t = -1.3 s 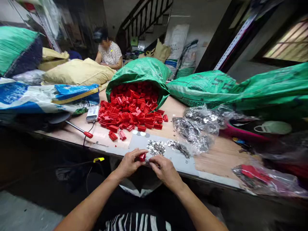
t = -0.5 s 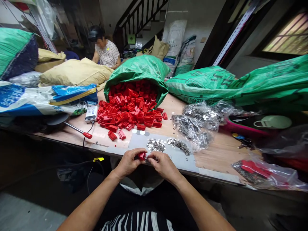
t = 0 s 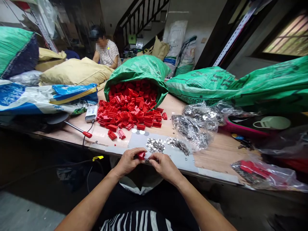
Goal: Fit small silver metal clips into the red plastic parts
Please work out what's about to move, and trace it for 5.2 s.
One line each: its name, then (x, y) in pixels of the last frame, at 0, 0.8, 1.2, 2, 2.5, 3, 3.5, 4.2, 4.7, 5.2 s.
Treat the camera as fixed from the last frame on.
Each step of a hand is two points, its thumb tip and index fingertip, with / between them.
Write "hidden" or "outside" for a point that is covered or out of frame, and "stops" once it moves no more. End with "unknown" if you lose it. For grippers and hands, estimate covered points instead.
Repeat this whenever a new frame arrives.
red plastic part: (141, 155) (141, 156) (142, 161) (143, 165) hidden hidden hidden hidden hidden hidden
red plastic part: (121, 134) (121, 134) (121, 134) (121, 134) (121, 134) (121, 134) (123, 136) (147, 160) (146, 169) (147, 165)
small yellow-handled screwdriver: (148, 160) (148, 160) (153, 163) hidden hidden hidden hidden hidden hidden (175, 155)
left hand: (143, 161)/(147, 151) (144, 161)/(146, 153) (140, 155)/(140, 158) (141, 160)/(140, 163) (141, 173)/(141, 166) (125, 143)/(121, 134) (126, 138)/(124, 130) (144, 158)/(145, 152) (146, 164)/(144, 155) (143, 160)/(145, 155)
right hand: (152, 160)/(148, 162) (150, 160)/(148, 161) (153, 164)/(148, 156) (151, 162)/(144, 160) (171, 149)/(169, 145) (170, 143)/(171, 143) (177, 152)/(173, 149) (174, 150)/(173, 149) (177, 148)/(175, 147) (171, 155)/(169, 154)

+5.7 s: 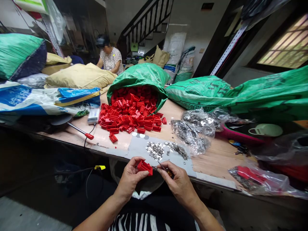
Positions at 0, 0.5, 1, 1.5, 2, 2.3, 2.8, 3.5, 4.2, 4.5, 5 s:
red plastic part: (145, 168) (146, 170) (145, 169) (146, 172) (145, 172) (146, 175) (145, 174) (147, 176) (147, 185) (147, 186) (142, 173)
small yellow-handled screwdriver: (165, 169) (158, 171) (162, 169) (157, 172) (160, 173) (156, 173) (163, 170) (160, 170) (158, 178) (157, 180) (165, 165)
left hand: (149, 171)/(145, 160) (150, 175)/(148, 166) (148, 174)/(145, 165) (149, 177)/(148, 167) (148, 174)/(148, 167) (148, 176)/(150, 169) (148, 178)/(147, 169) (149, 180)/(150, 171) (148, 187)/(152, 179) (151, 193)/(151, 182) (145, 177)/(141, 167)
right hand: (160, 169)/(157, 170) (154, 171)/(150, 172) (156, 168)/(156, 171) (153, 176)/(150, 175) (154, 174)/(154, 175) (154, 174)/(153, 177) (155, 171)/(153, 172) (153, 172)/(156, 173) (151, 182)/(155, 180) (154, 186)/(156, 182) (158, 165)/(159, 164)

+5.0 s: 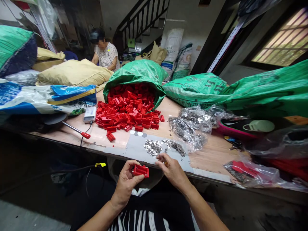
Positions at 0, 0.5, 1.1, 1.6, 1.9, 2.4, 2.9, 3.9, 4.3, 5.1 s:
red plastic part: (141, 171) (140, 169) (140, 167) (142, 161) (143, 161) (143, 162) (138, 156) (139, 155) (136, 156) (141, 167)
small yellow-handled screwdriver: (163, 162) hidden hidden (158, 164) (155, 165) (157, 163) (151, 160) (145, 160) (149, 157) hidden
left hand: (144, 175)/(139, 165) (142, 171)/(139, 159) (141, 169)/(139, 157) (143, 160)/(141, 148) (144, 162)/(143, 150) (143, 163)/(143, 151) (141, 160)/(143, 151) (142, 160)/(144, 153) (142, 160)/(141, 153) (138, 159)/(140, 161)
right hand: (156, 162)/(157, 161) (159, 155)/(158, 157) (161, 154)/(161, 155) (152, 162)/(150, 164) (149, 166)/(149, 169) (148, 167)/(149, 163) (151, 161)/(146, 158) (147, 159)/(144, 160) (150, 158)/(145, 157) (147, 165)/(141, 163)

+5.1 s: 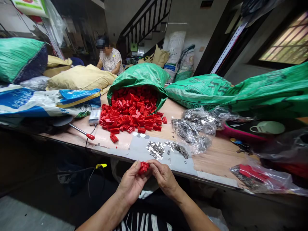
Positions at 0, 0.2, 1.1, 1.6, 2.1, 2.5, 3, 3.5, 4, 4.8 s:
red plastic part: (114, 138) (114, 138) (115, 138) (126, 142) (144, 162) (147, 167) (148, 168) (151, 176) (150, 175) (152, 173)
left hand: (141, 160)/(143, 162) (141, 165)/(140, 170) (119, 139)/(112, 130) (130, 145)/(125, 136) (150, 171)/(142, 154) (145, 164)/(143, 157) (146, 164)/(149, 162) (150, 169)/(150, 168) (149, 167)/(151, 167) (156, 182)/(156, 167)
right hand: (150, 166)/(143, 164) (151, 165)/(144, 165) (168, 153)/(167, 152) (173, 154)/(171, 152) (177, 158)/(173, 155) (173, 156)/(171, 156) (161, 162)/(160, 162) (158, 170)/(152, 170) (156, 167)/(157, 168) (155, 170)/(160, 172)

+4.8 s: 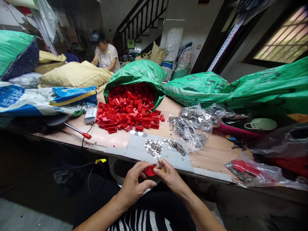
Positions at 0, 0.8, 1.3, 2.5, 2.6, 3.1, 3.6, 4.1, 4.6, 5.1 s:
red plastic part: (150, 171) (140, 165) (139, 165) (140, 163) (141, 163) (142, 160) (144, 161) (140, 156) stops
small yellow-handled screwdriver: hidden hidden hidden hidden hidden (156, 161) (156, 163) (154, 158) (150, 159) (148, 159)
left hand: (154, 179)/(154, 165) (140, 165)/(141, 159) (140, 165)/(141, 158) (140, 162)/(140, 151) (141, 162)/(140, 151) (143, 160)/(142, 149) (144, 160)/(144, 150) (143, 160)/(143, 151) (143, 159)/(146, 149) (144, 160)/(147, 152)
right hand: (153, 167)/(157, 170) (150, 151)/(151, 151) (150, 152)/(150, 151) (159, 149)/(156, 149) (159, 148)/(157, 148) (150, 161)/(149, 162) (149, 169)/(149, 163) (154, 159)/(148, 154) (151, 160)/(147, 158) (151, 160)/(147, 160)

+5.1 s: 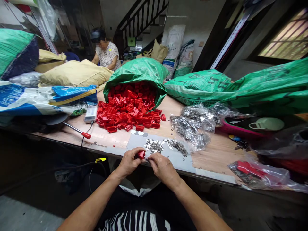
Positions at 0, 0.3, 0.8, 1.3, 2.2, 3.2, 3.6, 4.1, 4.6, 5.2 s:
red plastic part: (141, 155) (141, 155) (138, 158) (141, 161) (143, 161) (145, 165) (145, 164) (144, 169) hidden hidden
small yellow-handled screwdriver: (148, 160) (147, 159) (155, 162) (153, 164) (154, 167) hidden hidden hidden hidden hidden
left hand: (145, 160)/(147, 152) (145, 160)/(147, 152) (141, 156)/(140, 154) (137, 155)/(142, 156) (139, 156)/(142, 156) (142, 158)/(145, 159) (141, 159)/(143, 160) (143, 164)/(140, 170) (139, 175)/(135, 170) (140, 142)/(140, 134)
right hand: (151, 160)/(148, 160) (150, 160)/(146, 160) (155, 162)/(151, 160) (149, 166)/(143, 155) (145, 165)/(145, 158) (152, 158)/(150, 167) (145, 168)/(145, 163) (146, 173)/(149, 171) (169, 145)/(166, 141) (167, 142)/(166, 141)

